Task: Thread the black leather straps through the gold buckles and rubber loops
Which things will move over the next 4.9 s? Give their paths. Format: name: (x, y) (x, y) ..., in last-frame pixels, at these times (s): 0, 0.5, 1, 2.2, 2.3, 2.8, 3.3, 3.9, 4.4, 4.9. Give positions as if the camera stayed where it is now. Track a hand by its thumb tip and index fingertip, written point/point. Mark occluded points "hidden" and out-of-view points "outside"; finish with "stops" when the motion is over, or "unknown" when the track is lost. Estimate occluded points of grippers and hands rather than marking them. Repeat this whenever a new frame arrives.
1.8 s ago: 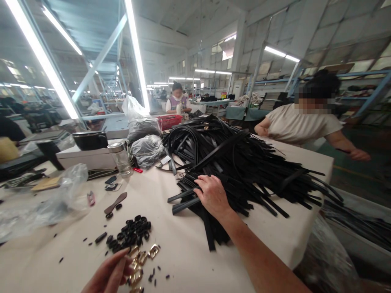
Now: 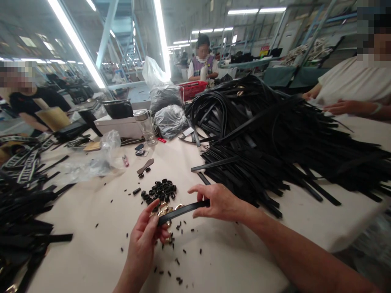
black leather strap: (183, 210) (191, 195) (197, 205) (183, 223) (183, 221) (181, 227) (186, 212) (185, 222) (180, 211) (182, 226)
right hand: (192, 217)/(188, 194) (200, 181)/(195, 177) (189, 202)/(188, 206) (181, 232)/(183, 222) (181, 229)/(185, 223) (185, 225)/(189, 225) (189, 213)/(196, 213) (184, 230)/(185, 218) (196, 199)/(189, 196) (189, 226)/(196, 226)

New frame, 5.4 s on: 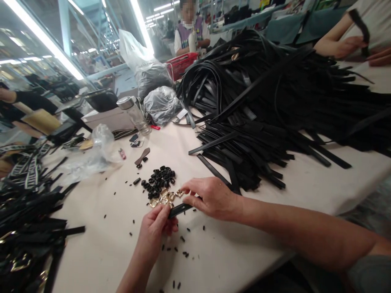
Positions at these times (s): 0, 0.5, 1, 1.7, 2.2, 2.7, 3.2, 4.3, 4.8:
black leather strap: (183, 208) (182, 212) (187, 193) (188, 182) (189, 183) (189, 183) (187, 191) hidden hidden
black rubber loop: hidden hidden hidden hidden (151, 184) (154, 185) (170, 193) hidden hidden
left hand: (169, 206)/(172, 214) (171, 206)/(176, 217) (138, 199)/(142, 202) (140, 198)/(140, 198) (148, 187)/(150, 189) (155, 190)/(154, 187) (169, 194)/(166, 191) unknown
right hand: (183, 200)/(183, 194) (179, 216)/(182, 212) (184, 194)/(189, 194) (187, 185)/(190, 186) (186, 186)/(188, 186) (186, 186)/(188, 186) (183, 192)/(186, 193) unknown

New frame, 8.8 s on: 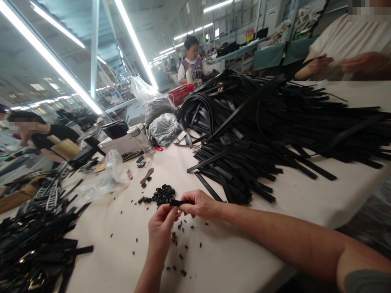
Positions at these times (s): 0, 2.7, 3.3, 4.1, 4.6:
left hand: (177, 208)/(176, 209) (169, 208)/(163, 210) (175, 206)/(166, 200) (178, 209)/(173, 206) (179, 216)/(176, 206)
right hand: (180, 208)/(181, 211) (185, 211)/(183, 208) (185, 209)/(180, 212) (177, 217)/(178, 214) (179, 216)/(181, 213)

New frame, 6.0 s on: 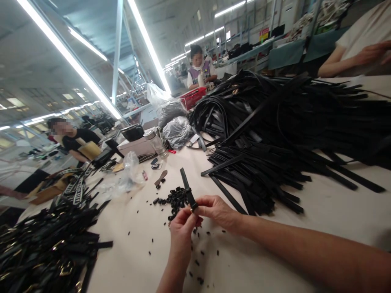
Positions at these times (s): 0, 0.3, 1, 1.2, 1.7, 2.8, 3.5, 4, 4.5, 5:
black leather strap: (189, 195) (192, 188) (189, 182) (193, 183) (185, 194) (186, 201) (185, 197) (179, 210) (178, 213) (183, 213)
black rubber loop: (188, 191) (193, 190) (189, 183) (194, 184) (186, 194) hidden hidden hidden hidden hidden
gold buckle: (193, 208) (196, 206) (197, 194) (202, 193) (197, 204) (197, 209) (195, 209) (197, 213) (204, 211) (204, 208)
black rubber loop: hidden hidden (161, 201) (170, 199) (187, 207) (193, 210) stops
left hand: (197, 212)/(197, 211) (200, 212)/(200, 210) (169, 202)/(166, 201) (173, 199)/(166, 203) (189, 207)/(185, 204) (193, 213)/(190, 208) (198, 214)/(198, 212) (197, 215)/(193, 210) (186, 211)/(184, 207) (193, 210)/(191, 212)
right hand: (193, 210)/(190, 211) (195, 203)/(196, 206) (199, 194)/(202, 196) (198, 196)/(202, 198) (194, 207)/(198, 208) (197, 212)/(200, 214) (194, 214)/(196, 212) (200, 218)/(199, 220) (203, 218)/(197, 217) (202, 213)/(200, 215)

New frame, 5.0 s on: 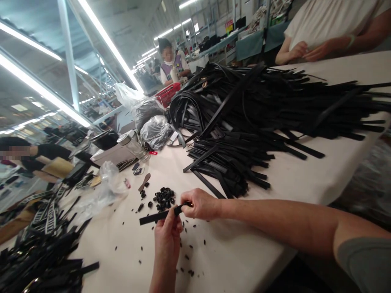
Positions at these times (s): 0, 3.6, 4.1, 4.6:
right hand: (186, 210)/(184, 211) (185, 202)/(184, 203) (193, 169)/(186, 169) (201, 162)/(199, 166)

